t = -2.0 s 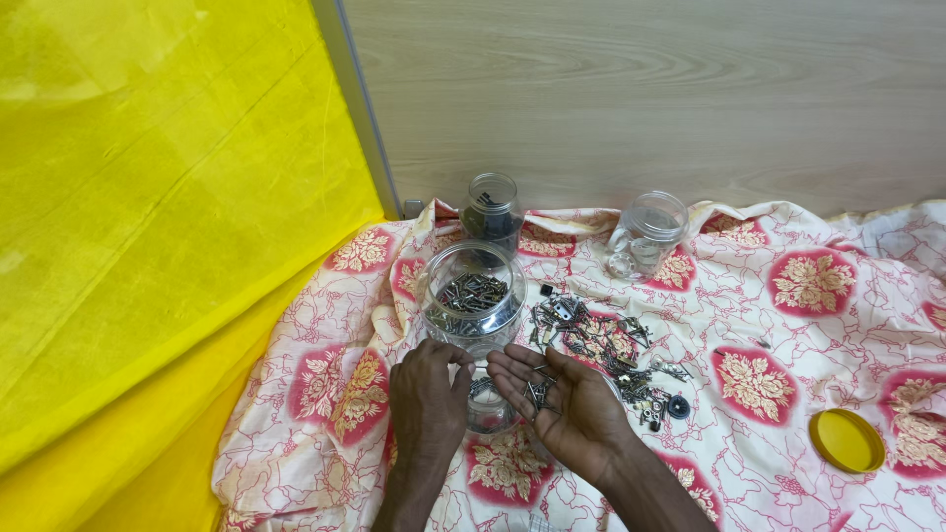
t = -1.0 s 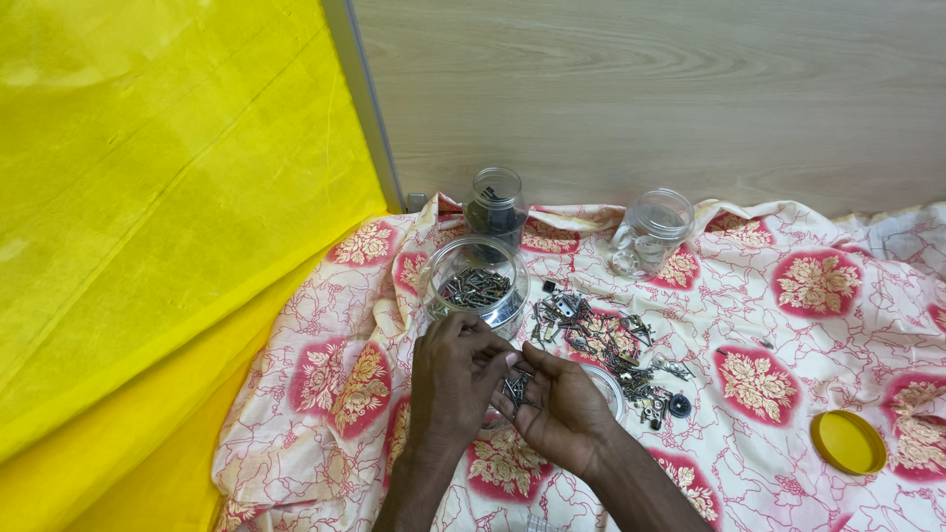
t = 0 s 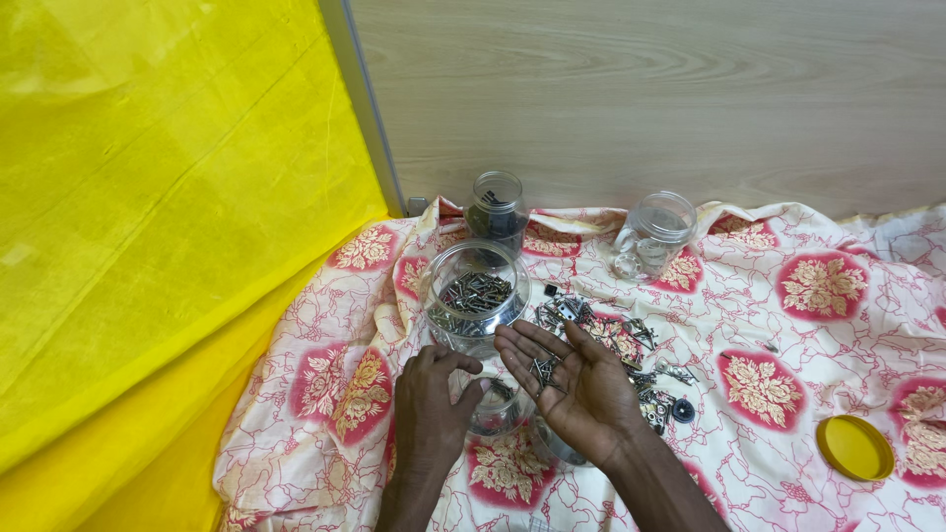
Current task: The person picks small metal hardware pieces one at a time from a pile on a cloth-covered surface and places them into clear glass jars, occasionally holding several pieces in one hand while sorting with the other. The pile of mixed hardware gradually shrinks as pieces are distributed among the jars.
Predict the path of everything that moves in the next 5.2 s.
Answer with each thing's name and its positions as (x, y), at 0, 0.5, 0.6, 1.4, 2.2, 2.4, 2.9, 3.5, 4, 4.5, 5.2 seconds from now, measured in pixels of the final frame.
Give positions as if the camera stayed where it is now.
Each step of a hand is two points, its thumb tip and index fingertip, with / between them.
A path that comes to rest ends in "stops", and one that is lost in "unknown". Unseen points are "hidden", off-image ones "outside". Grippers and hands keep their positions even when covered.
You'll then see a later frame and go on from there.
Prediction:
handful of small metal screws: (544, 369) (535, 380) (534, 386) (537, 388) (572, 365) (572, 359) (558, 362) (546, 369) (553, 368) (558, 361) (563, 363)
left hand: (486, 387)/(475, 365) (515, 380)/(510, 337) (521, 386)/(519, 347) (527, 382)/(520, 373) (494, 360)/(487, 355) (497, 373)/(492, 359) (560, 374)/(545, 350) (542, 381)/(527, 361) (544, 388)/(536, 373) (542, 389)/(544, 375) (480, 369)/(481, 365)
right hand: (572, 321)/(516, 328) (565, 329)/(510, 339) (559, 329)/(502, 339) (558, 339)/(509, 347) (585, 329)/(551, 324) (591, 324)/(554, 317) (590, 319)/(533, 318) (586, 321)/(517, 324) (595, 330)/(532, 327) (593, 325)/(533, 320) (590, 321)/(539, 318)

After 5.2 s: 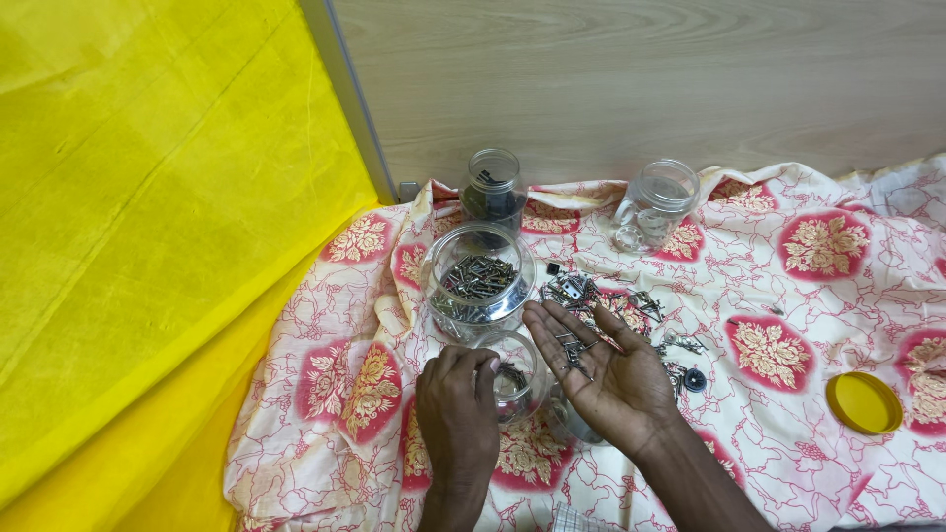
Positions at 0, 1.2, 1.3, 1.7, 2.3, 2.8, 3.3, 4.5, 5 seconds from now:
handful of small metal screws: (573, 352) (554, 361) (556, 358) (559, 359) (570, 353) (555, 353) (554, 358) hidden (590, 353)
left hand: (488, 363)/(488, 359) (552, 379)/(537, 355) (550, 380)/(538, 360) (542, 379)/(538, 370) (510, 385)/(497, 376) (552, 379)/(543, 360) (549, 374)/(536, 362) (594, 354)/(585, 342) (525, 348)/(522, 333)
right hand: (599, 307)/(546, 307) (580, 314)/(515, 318) (580, 317)/(521, 319) (585, 316)/(525, 315) (596, 313)/(542, 309) (584, 314)/(521, 314) (578, 314)/(516, 317) (623, 309)/(554, 311) (627, 318)/(565, 311)

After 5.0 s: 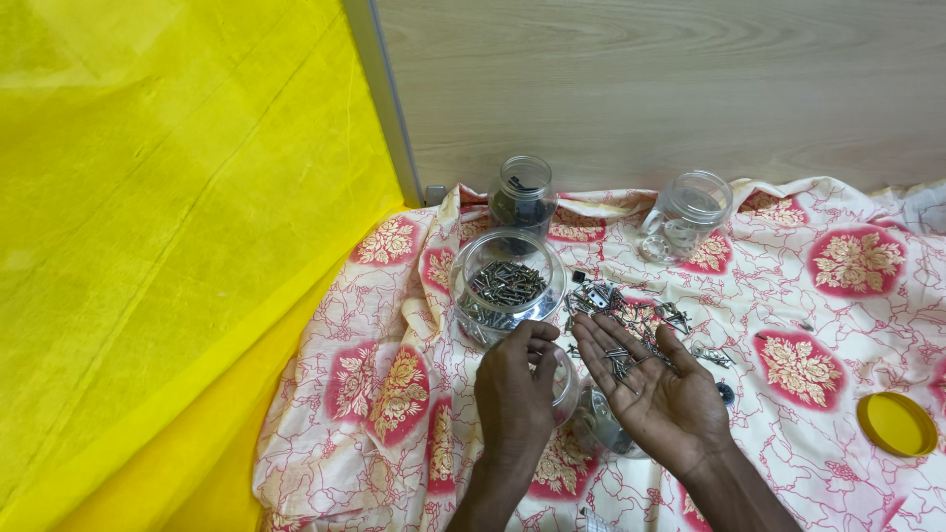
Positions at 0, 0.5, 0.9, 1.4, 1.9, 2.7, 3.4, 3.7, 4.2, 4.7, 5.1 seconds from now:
handful of small metal screws: (619, 361) (601, 369) (601, 375) (604, 378) (619, 405) (589, 397) (563, 377) (571, 379) (585, 384) (598, 388) (588, 378)
left hand: (555, 353)/(552, 338) (598, 360)/(587, 343) (594, 365)/(580, 347) (590, 367)/(586, 349) (605, 376)/(598, 358) (511, 380)/(510, 367) (580, 379)/(580, 368) (564, 375)/(565, 369) (559, 387)/(547, 378) (535, 364)/(529, 360) (535, 375)/(531, 359)
right hand: (658, 327)/(594, 318) (642, 316)/(569, 318) (641, 327)/(573, 329) (637, 340)/(581, 347) (613, 366)/(587, 364) (609, 356)/(568, 360) (612, 342)/(557, 343) (606, 347)/(549, 353) (590, 353)/(537, 361) (616, 355)/(586, 347) (607, 344)/(575, 337)

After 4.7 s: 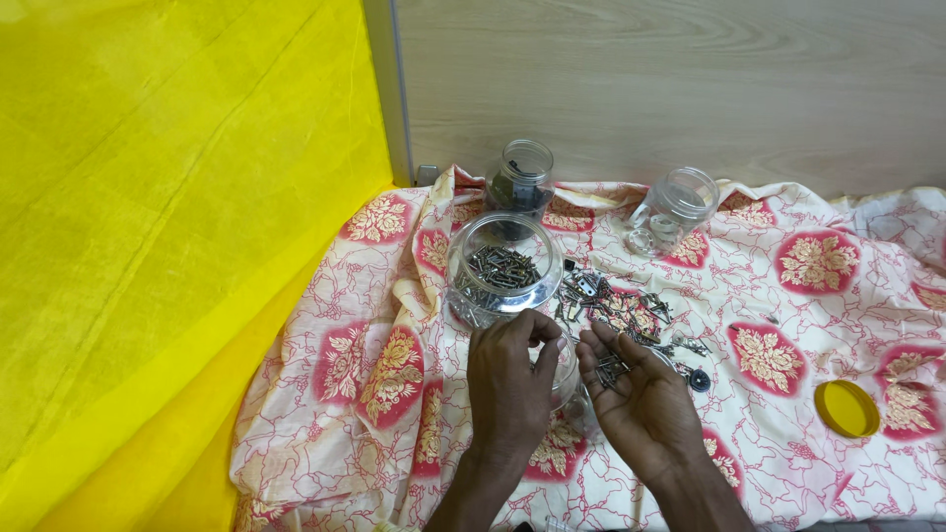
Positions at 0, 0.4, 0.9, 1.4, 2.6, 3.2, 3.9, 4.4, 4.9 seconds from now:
handful of small metal screws: (610, 368) (602, 359) (591, 344) (593, 347) (653, 343) (671, 341) (640, 346) (631, 353) (631, 349)
left hand: (558, 342)/(552, 338) (552, 354)/(549, 338) (593, 357)/(576, 327) (588, 363)/(577, 347) (570, 343)/(554, 343) (514, 278)/(513, 271) (630, 329)/(615, 321) (623, 348)/(614, 332) (596, 294)/(585, 299)
right hand: (631, 337)/(598, 330) (623, 326)/(590, 319) (626, 308)/(565, 304) (627, 316)/(567, 311) (697, 322)/(636, 300) (721, 325)/(654, 298) (699, 322)/(628, 302) (692, 324)/(617, 307) (689, 323)/(617, 305)

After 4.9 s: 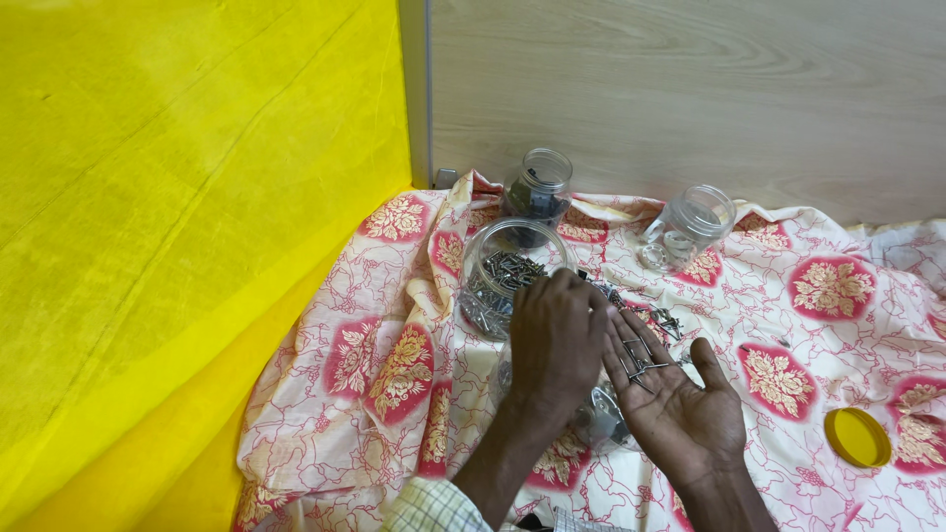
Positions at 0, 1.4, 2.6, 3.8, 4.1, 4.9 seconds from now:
left hand: (607, 305)/(595, 309) (621, 327)/(610, 319) (570, 266)/(567, 264) (646, 324)/(643, 302) (631, 337)/(621, 316) (643, 371)/(620, 357)
right hand: (697, 339)/(626, 317) (689, 339)/(623, 324) (673, 338)/(620, 316) (663, 343)/(632, 332) (676, 341)/(633, 334) (684, 333)/(610, 331)

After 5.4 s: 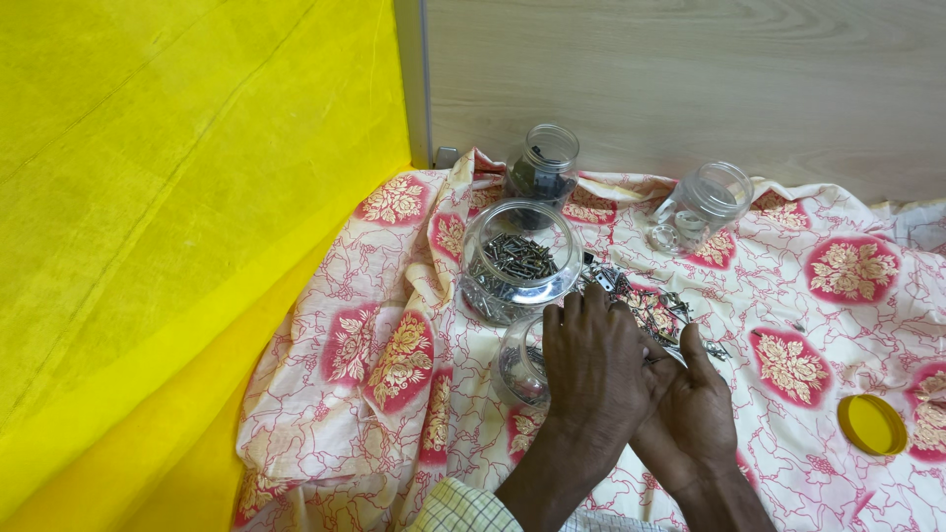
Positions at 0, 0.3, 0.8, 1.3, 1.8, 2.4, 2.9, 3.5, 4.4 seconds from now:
handful of small metal screws: hidden (631, 372) (639, 366) (647, 360) (642, 367) (637, 374) (631, 368) (664, 362) (656, 358)
left hand: (637, 367)/(617, 337) (625, 291)/(610, 295) (532, 223)/(523, 231) (518, 243)/(517, 228) (637, 272)/(632, 253) (640, 334)/(633, 316) (619, 305)/(615, 293) (514, 244)/(514, 245) (647, 319)/(633, 307)
right hand: (696, 334)/(617, 326) (678, 328)/(628, 316) (647, 349)/(624, 313) (655, 321)/(629, 315) (637, 326)/(621, 306) (650, 326)/(625, 331) (665, 317)/(623, 315) (700, 335)/(646, 303) (719, 323)/(643, 304)

